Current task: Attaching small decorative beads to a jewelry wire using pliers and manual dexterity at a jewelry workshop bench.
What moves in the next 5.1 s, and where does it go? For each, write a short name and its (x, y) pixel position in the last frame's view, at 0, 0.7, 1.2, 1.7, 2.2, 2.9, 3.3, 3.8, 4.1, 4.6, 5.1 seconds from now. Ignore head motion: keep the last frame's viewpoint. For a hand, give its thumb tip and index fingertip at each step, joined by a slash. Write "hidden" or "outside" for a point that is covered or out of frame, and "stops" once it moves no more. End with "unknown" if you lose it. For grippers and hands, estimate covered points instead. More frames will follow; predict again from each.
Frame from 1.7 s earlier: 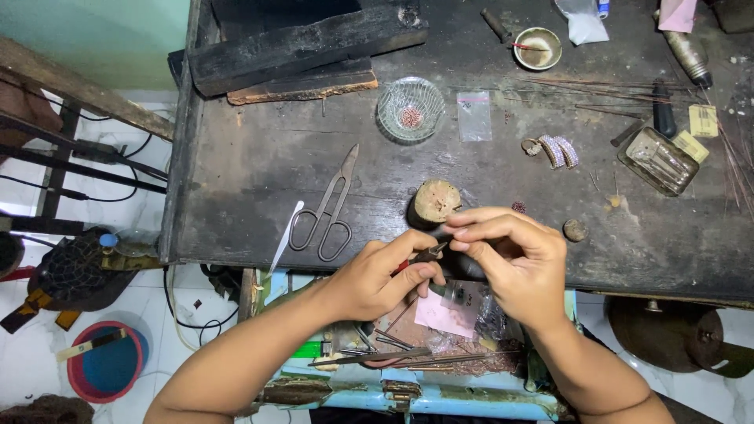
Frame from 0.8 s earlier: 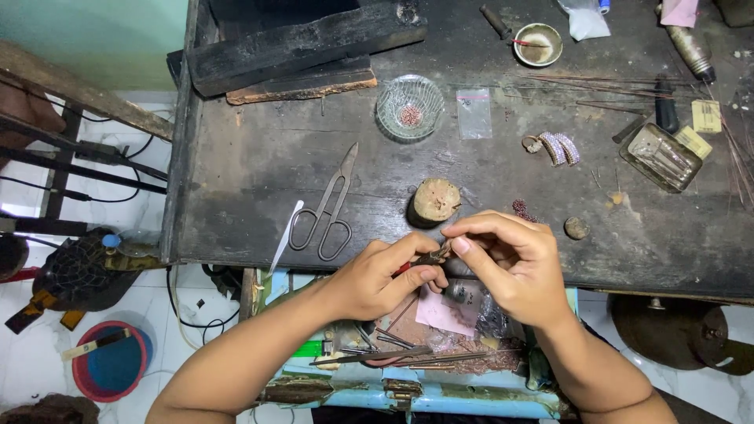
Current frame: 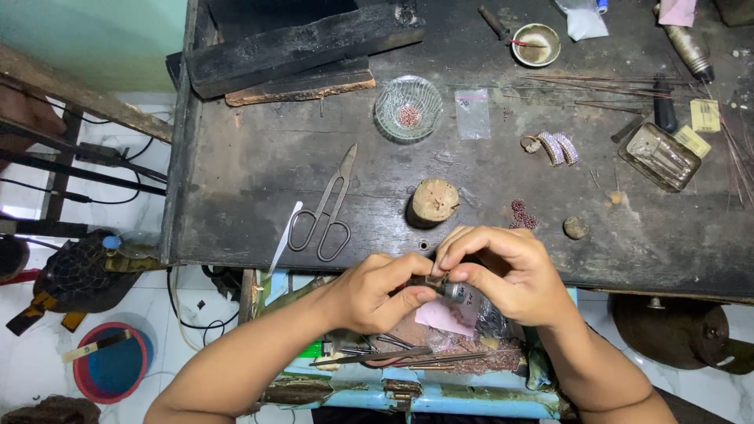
small red-handled pliers: (424, 281) (428, 294) (427, 302) (428, 297) (425, 267) (424, 278) (417, 297) stops
small jewelry wire piece: (444, 280) (442, 294) (441, 302) (440, 298) (443, 265) (437, 278) (426, 297) (427, 302) stops
left hand: (430, 288)/(435, 283) (433, 302)/(433, 302) (433, 307)/(426, 308) (433, 300)/(434, 300) (426, 274)/(439, 260) (426, 282)/(436, 266) (431, 294)/(419, 292) (425, 290)/(412, 294) (411, 281)/(404, 289) (412, 282)/(409, 289) (414, 284)/(409, 294)
right hand: (446, 266)/(445, 270) (450, 283)/(451, 291) (447, 289)/(451, 302) (451, 289)/(449, 300) (458, 259)/(463, 259) (438, 283)/(449, 277) (430, 296)/(435, 296) (443, 302)/(442, 300) (433, 305)/(438, 296) (442, 302)/(440, 302) (442, 302)/(440, 303)

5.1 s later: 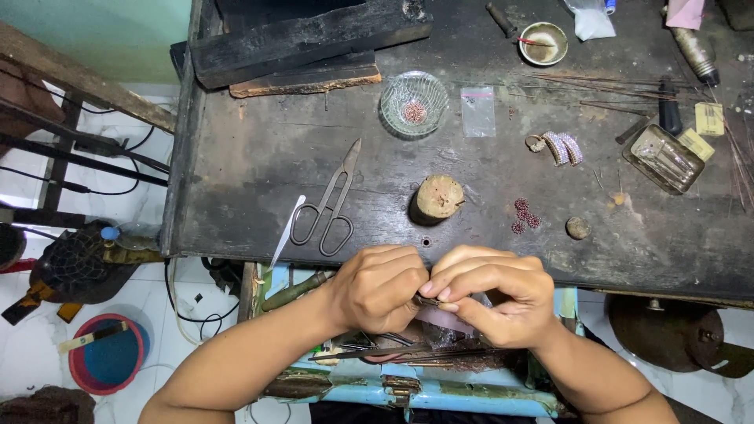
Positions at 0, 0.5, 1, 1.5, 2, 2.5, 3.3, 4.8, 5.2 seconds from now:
small red-handled pliers: (418, 299) (419, 299) (423, 287) (425, 254) (431, 260) (433, 265) (430, 291) (428, 302) (428, 304)
small jewelry wire piece: (431, 302) (431, 301) (436, 286) (455, 235) (457, 243) (453, 255) (447, 292) (444, 303) (444, 305)
left hand: (418, 281)/(413, 291) (412, 281)/(410, 289) (420, 273)/(422, 278) (429, 263)/(451, 253) (437, 269)/(455, 270) (435, 273)/(454, 273) (436, 297)/(445, 293) (432, 309)/(422, 313) (433, 308)/(436, 310)
right hand: (447, 299)/(445, 300) (440, 306)/(442, 294) (443, 297)/(444, 296) (470, 228)/(470, 228) (470, 237)/(463, 234) (465, 247)/(467, 228) (458, 276)/(456, 275) (451, 288)/(454, 301) (450, 288)/(453, 304)

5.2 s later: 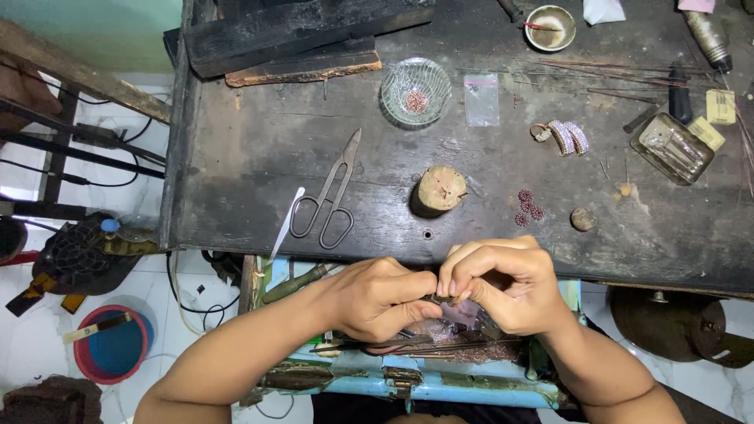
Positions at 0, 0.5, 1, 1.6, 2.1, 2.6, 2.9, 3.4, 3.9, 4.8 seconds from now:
small red-handled pliers: (429, 298) (428, 294) (427, 291) (432, 266) (433, 267) (420, 292) (418, 300) (419, 304) (420, 302) (412, 263)
small jewelry wire piece: (445, 299) (444, 295) (441, 293) (451, 263) (446, 266) (431, 291) (430, 303) (433, 308) (433, 307) hidden
left hand: (434, 303)/(437, 304) (434, 300)/(425, 302) (434, 297)/(426, 299) (430, 274)/(447, 257) (436, 272)/(449, 254) (419, 282)/(425, 279) (416, 284)/(422, 284) (415, 286)/(425, 285) (413, 286)/(423, 285) (402, 247)/(424, 244)
right hand: (452, 283)/(455, 298) (458, 283)/(455, 293) (454, 288)/(451, 291) (460, 260)/(464, 263) (449, 267)/(456, 270) (435, 304)/(442, 283) (432, 310)/(437, 292) (451, 310)/(439, 303) (449, 308)/(440, 301) (471, 249)/(472, 251)

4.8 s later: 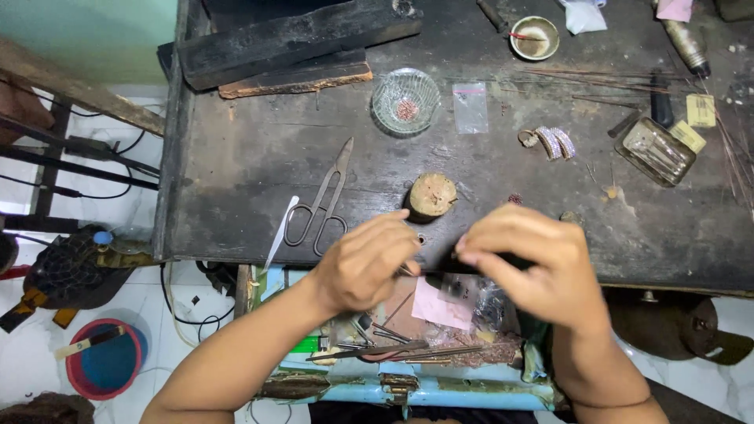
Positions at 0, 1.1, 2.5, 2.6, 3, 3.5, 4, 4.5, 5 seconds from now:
small red-handled pliers: (404, 270) (387, 224) (418, 270) (418, 270) (423, 273) (423, 271) (420, 275) (420, 290) (419, 298)
small jewelry wire piece: hidden hidden (432, 263) (435, 266) (440, 269) (442, 268) (438, 278) (436, 291) (434, 299)
left hand: (394, 254)/(416, 250) (395, 228)/(409, 213) (418, 282)/(434, 257) (419, 282)/(439, 258) (424, 283)/(436, 266) (427, 281)/(439, 265) (423, 286)/(435, 274) (424, 300)/(431, 293) (424, 311)/(428, 302)
right hand: (461, 254)/(462, 256) (481, 257)/(471, 246) (443, 276)/(462, 247) (458, 276)/(460, 246) (452, 264)/(464, 238) (451, 263)/(473, 243) (451, 264)/(446, 283) (450, 280)/(459, 299) (448, 294)/(454, 309)

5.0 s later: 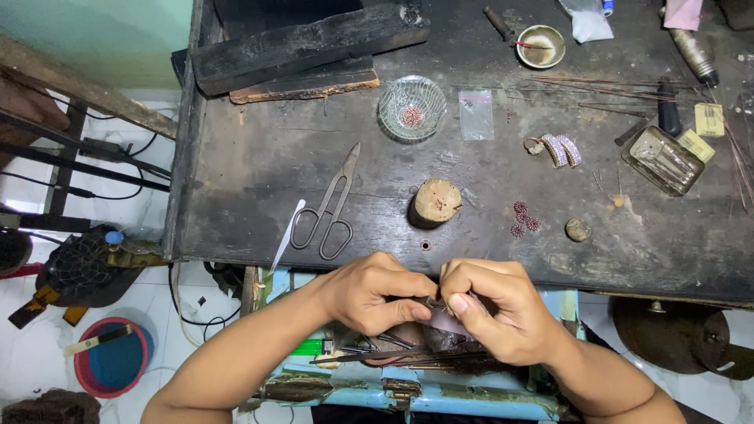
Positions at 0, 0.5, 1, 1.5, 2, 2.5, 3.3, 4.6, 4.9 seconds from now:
small red-handled pliers: (423, 300) (420, 300) (424, 287) (427, 284) (426, 282) (424, 282) (425, 301) stops
small jewelry wire piece: (438, 302) (435, 298) (448, 288) (447, 286) (444, 283) (442, 286) (440, 301) (431, 304) (433, 303)
left hand: (428, 313)/(431, 304) (427, 307)/(423, 309) (431, 300)/(444, 289) (433, 294)/(442, 286) (432, 291)/(441, 284) (427, 288)/(436, 286) (430, 315)/(431, 306) (426, 310)/(428, 308) (428, 306)/(433, 306)
right hand: (452, 296)/(457, 312) (459, 287)/(435, 289) (457, 273)/(460, 286) (452, 271)/(461, 288) (451, 271)/(459, 286) (461, 272)/(451, 286) (455, 294)/(462, 311) (442, 304)/(441, 303) (443, 300)/(445, 305)

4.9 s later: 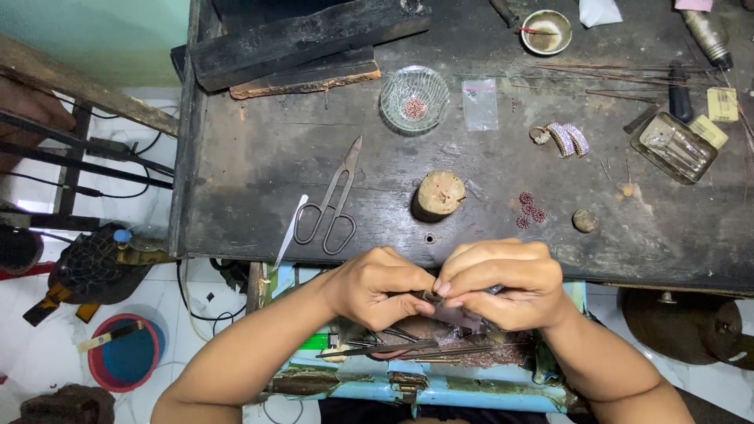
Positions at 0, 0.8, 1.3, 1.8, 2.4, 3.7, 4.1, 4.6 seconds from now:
small red-handled pliers: (422, 296) (427, 285) (431, 260) (430, 262) (417, 290) (421, 293) (419, 301) (423, 304)
small jewelry wire piece: (435, 298) (439, 287) (446, 258) (441, 260) (426, 292) (433, 297) (430, 301) (433, 306)
left hand: (430, 301)/(435, 301) (436, 290)/(440, 286) (433, 265)/(441, 249) (429, 260)/(440, 249) (427, 274)/(424, 282) (428, 295)/(437, 281) (430, 294)/(414, 298) (436, 295)/(413, 303)
right hand: (444, 296)/(446, 301) (454, 299)/(446, 286) (457, 254)/(461, 261) (449, 259)/(453, 261) (425, 295)/(428, 291) (450, 295)/(463, 278) (428, 305)/(433, 295) (435, 302)/(441, 306)

